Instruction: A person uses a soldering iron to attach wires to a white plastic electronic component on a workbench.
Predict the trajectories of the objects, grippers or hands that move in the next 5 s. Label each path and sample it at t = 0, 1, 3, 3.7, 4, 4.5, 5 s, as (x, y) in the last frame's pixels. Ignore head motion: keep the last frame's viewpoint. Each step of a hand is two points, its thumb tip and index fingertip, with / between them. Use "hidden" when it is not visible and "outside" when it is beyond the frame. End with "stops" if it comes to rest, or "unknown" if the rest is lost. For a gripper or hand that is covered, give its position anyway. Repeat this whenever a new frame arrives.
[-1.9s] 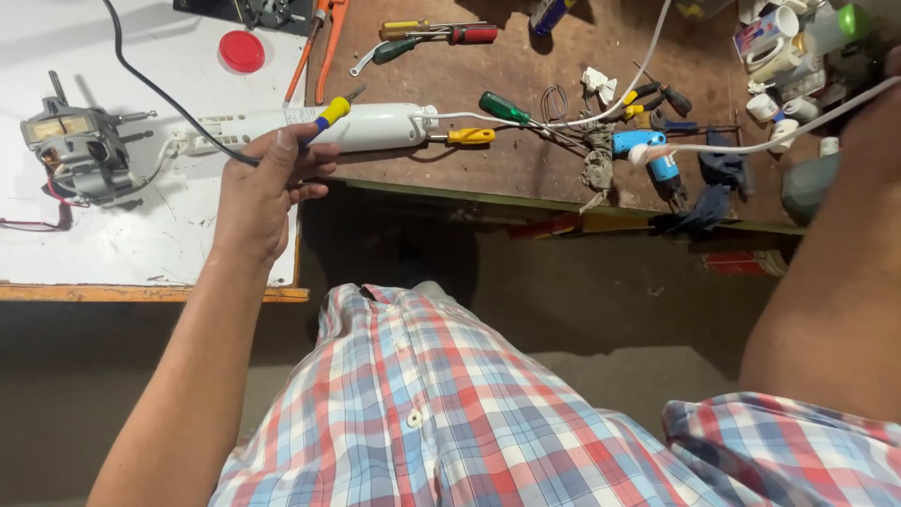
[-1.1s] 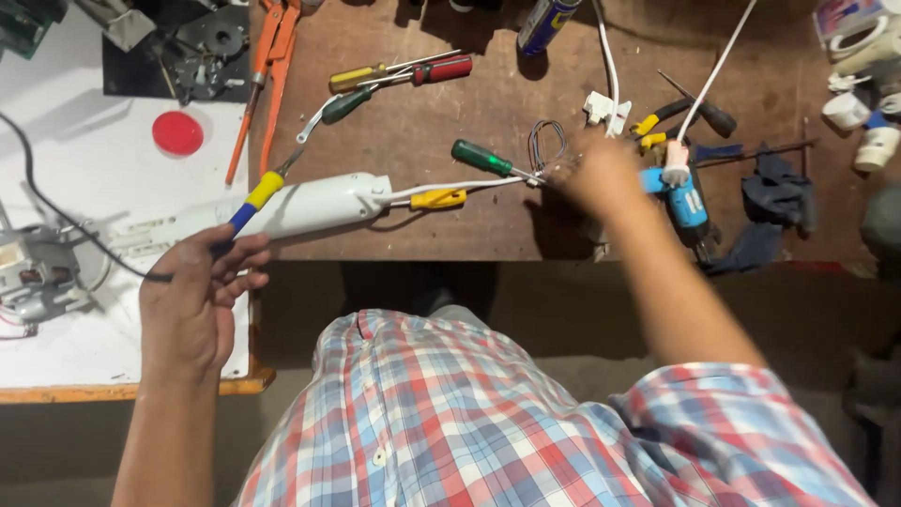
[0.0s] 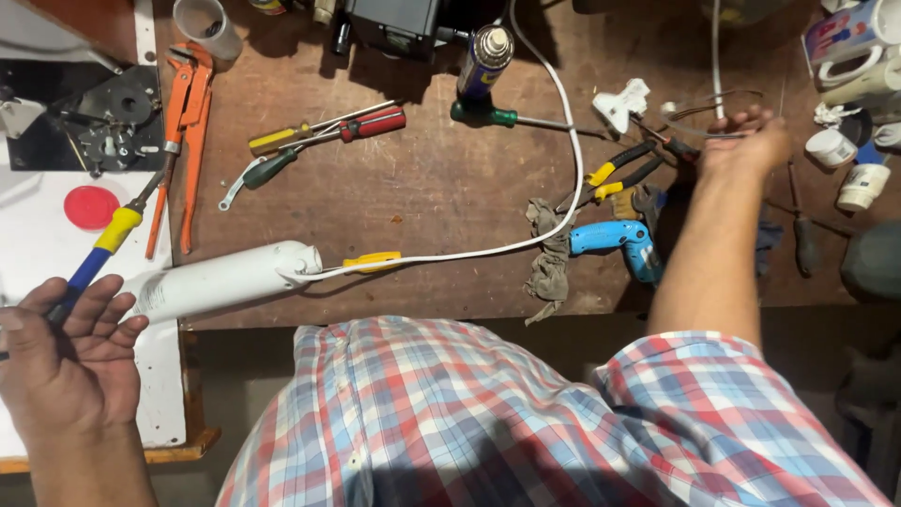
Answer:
blue and yellow soldering iron: (104, 249) (97, 274) (42, 309) outside outside outside (29, 369)
long white plastic housing: (190, 287) (190, 287) (190, 287) (190, 287) (191, 281) outside (111, 467)
white power cord with plug: (577, 169) (577, 169) outside (261, 466) (302, 332) (70, 487) (84, 450)
green-handled screwdriver: (504, 118) (659, 35) hidden hidden hidden hidden hidden
coil of thin wire: (704, 118) (702, 100) (702, 100) hidden hidden hidden hidden
left hand: (7, 310)/(60, 289) outside/(52, 320) outside/(32, 297) outside outside outside (2, 404)/(53, 362)
right hand: (773, 118)/(764, 107) (619, 84)/(628, 66) outside/(340, 492) (212, 420)/(202, 405) (280, 301)/(265, 233) (160, 465)/(175, 461) (132, 424)/(184, 403)

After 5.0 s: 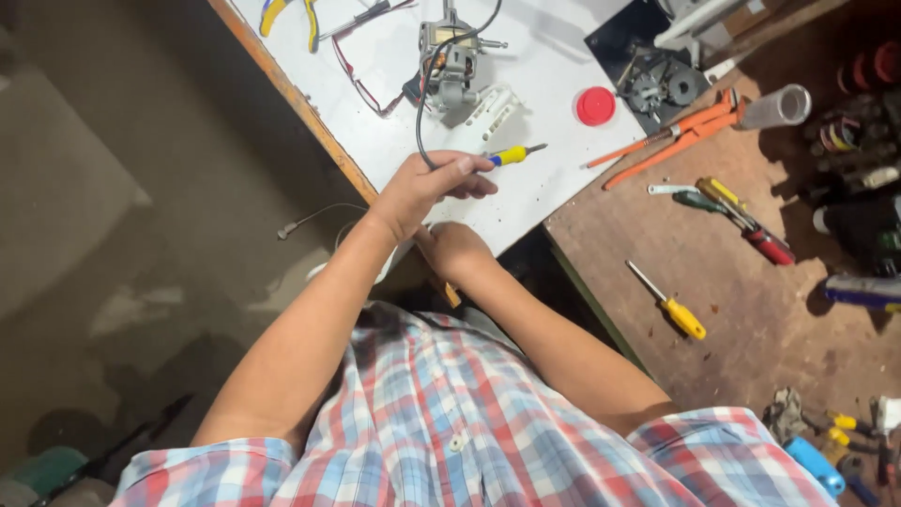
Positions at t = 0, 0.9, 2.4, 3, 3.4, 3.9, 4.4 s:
blue and yellow soldering iron: (498, 159) (630, 123) (532, 156) (523, 165) (501, 172) (486, 165) (481, 166)
long white plastic housing: (394, 253) (456, 177) (341, 227) (317, 219) (305, 205) stops
white power cord with plug: (335, 207) (321, 268) (252, 239) (230, 220) (198, 196) (199, 189) (194, 207)
left hand: (473, 162)/(491, 165) (464, 201)/(430, 172) (356, 260)/(347, 216) (343, 249)/(354, 206) (338, 237)/(349, 184) stops
right hand: (411, 236)/(427, 256) (651, 103)/(643, 105) (543, 144)/(543, 147) (534, 156)/(536, 155) (513, 164)/(511, 164) (493, 151)/(496, 156) (487, 151)/(489, 156)

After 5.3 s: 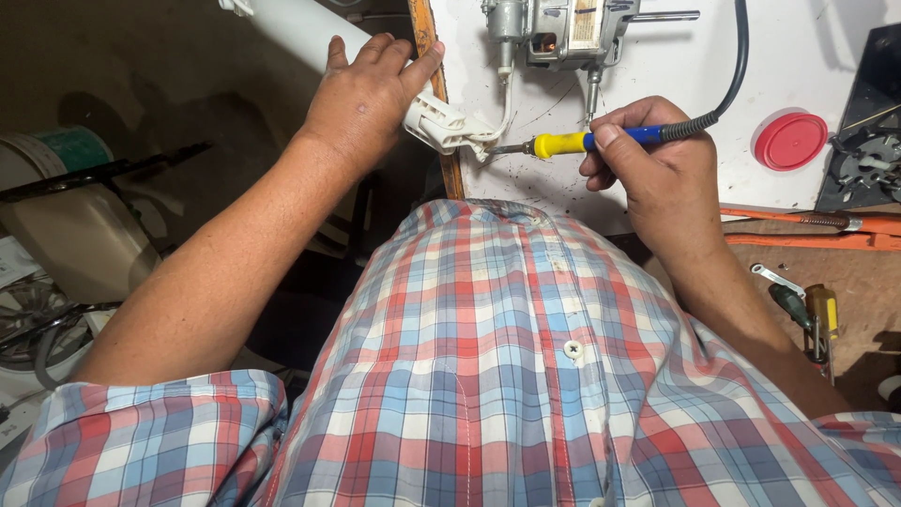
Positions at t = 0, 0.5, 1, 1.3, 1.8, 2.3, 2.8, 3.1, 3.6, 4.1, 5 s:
blue and yellow soldering iron: (584, 142) (583, 142) (592, 138) (586, 141) (587, 142) (583, 143) (597, 155) (603, 166) (612, 166) (607, 173) (612, 183)
long white plastic housing: (352, 59) (351, 59) (350, 57) (351, 58) (351, 57) (351, 56) (356, 67) (362, 81) (349, 105) (355, 131) (363, 137)
white power cord with plug: (237, 6) (234, 6) (232, 4) (233, 4) (234, 4) (232, 2) (229, 2) (257, 12) (248, 49) (257, 100) (267, 107)
left hand: (393, 111)/(434, 51) (394, 110)/(434, 50) (389, 111)/(433, 49) (388, 112)/(432, 48) (390, 109)/(433, 48) (388, 111)/(432, 50) (376, 111)/(430, 48) (378, 115)/(429, 48) (375, 128)/(405, 55) (377, 158)/(395, 77) (381, 156)/(400, 75)
right hand: (602, 128)/(600, 134) (601, 127)/(598, 132) (610, 125)/(607, 131) (604, 126)/(600, 131) (604, 127)/(601, 132) (601, 129)/(598, 134) (619, 147)/(618, 147) (626, 163)/(622, 161) (640, 166)/(632, 158) (635, 177)/(623, 170) (636, 187)/(627, 179)

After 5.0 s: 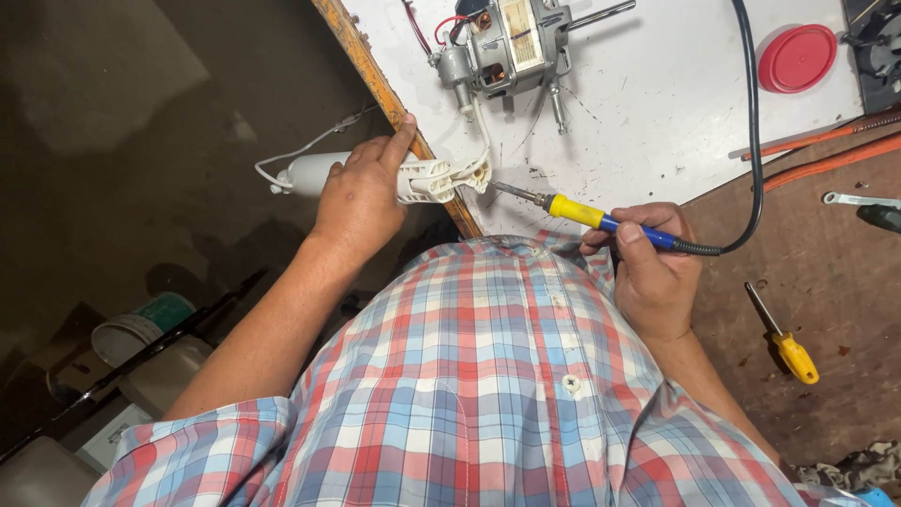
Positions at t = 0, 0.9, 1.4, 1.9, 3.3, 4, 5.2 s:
blue and yellow soldering iron: (602, 220) (600, 217) (602, 215) (601, 201) (588, 181) stops
long white plastic housing: (374, 177) (376, 178) (374, 179) (366, 174) (360, 174) stops
white power cord with plug: (289, 154) (290, 155) (289, 155) (271, 138) (263, 131) stops
right hand: (624, 224)/(617, 216) (623, 221)/(615, 216) (626, 217)/(620, 212) (621, 195)/(620, 197) (609, 158)/(615, 174) (612, 150)/(613, 171) (610, 148)/(612, 170)

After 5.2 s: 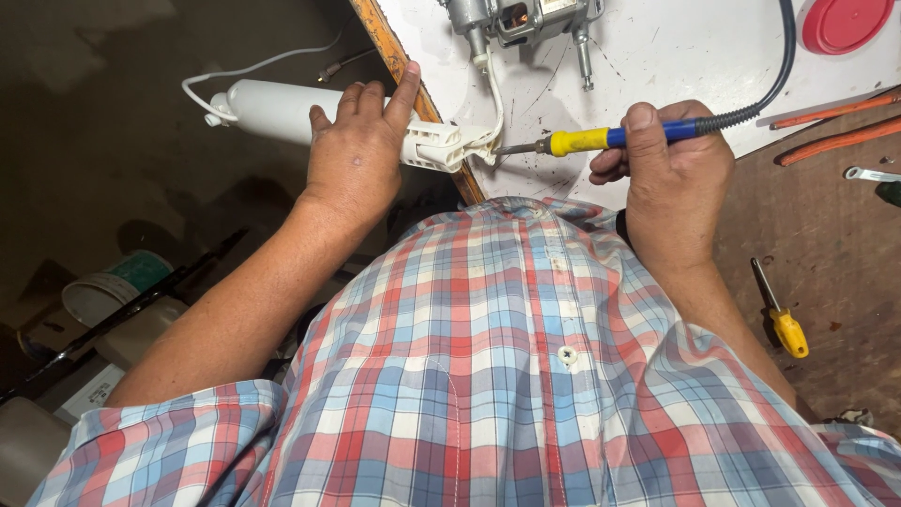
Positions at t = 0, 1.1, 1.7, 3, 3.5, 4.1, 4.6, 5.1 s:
blue and yellow soldering iron: (608, 138) (602, 134) (589, 139) (592, 141) (603, 139) (621, 163) stops
long white plastic housing: (349, 124) (354, 127) (364, 126) (354, 130) (355, 129) (369, 135) (385, 144) (386, 145)
white power cord with plug: (241, 70) (282, 73) (307, 82) (282, 80) (282, 82) (302, 102) (322, 119) (322, 119)
left hand: (378, 149)/(409, 70) (358, 153)/(391, 68) (378, 152)/(389, 57) (365, 153)/(388, 66) (363, 154)/(388, 66) (381, 164)/(395, 64) (396, 176)/(398, 62) (397, 178)/(399, 62)
right hand: (640, 104)/(638, 130) (624, 101)/(619, 129) (589, 121)/(592, 135) (614, 111)/(611, 132) (628, 110)/(621, 134) (656, 153)/(640, 158) stops

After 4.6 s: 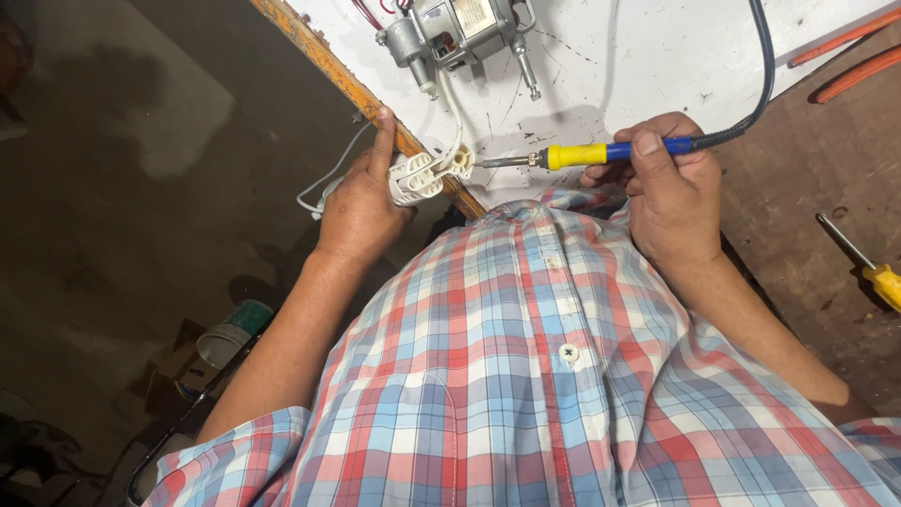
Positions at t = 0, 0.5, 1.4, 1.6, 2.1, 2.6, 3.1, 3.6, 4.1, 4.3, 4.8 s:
blue and yellow soldering iron: (607, 152) (604, 154) (605, 150) (605, 150) (602, 153) (651, 133) (648, 107) (618, 116) (610, 111) stops
long white plastic housing: (387, 182) (388, 183) (386, 182) (386, 182) (380, 186) (350, 132) (354, 88) (354, 77) stops
white power cord with plug: (328, 173) (327, 174) (326, 172) (327, 173) (304, 165) (217, 73) (239, 11) (187, 18) (205, 33) stops
left hand: (405, 208)/(382, 108) (406, 209)/(382, 108) (406, 209)/(381, 108) (405, 208)/(380, 106) (398, 200)/(382, 112) (382, 153)/(414, 105) (386, 127)/(415, 76) (387, 115)/(419, 72) stops
right hand: (644, 130)/(623, 138) (638, 128)/(619, 138) (638, 126)/(620, 136) (642, 124)/(622, 133) (634, 128)/(618, 142) (686, 115)/(675, 124) (680, 76)/(674, 92) (640, 91)/(645, 100) (631, 85)/(636, 92) (624, 84)/(632, 93) (627, 79)/(635, 92)

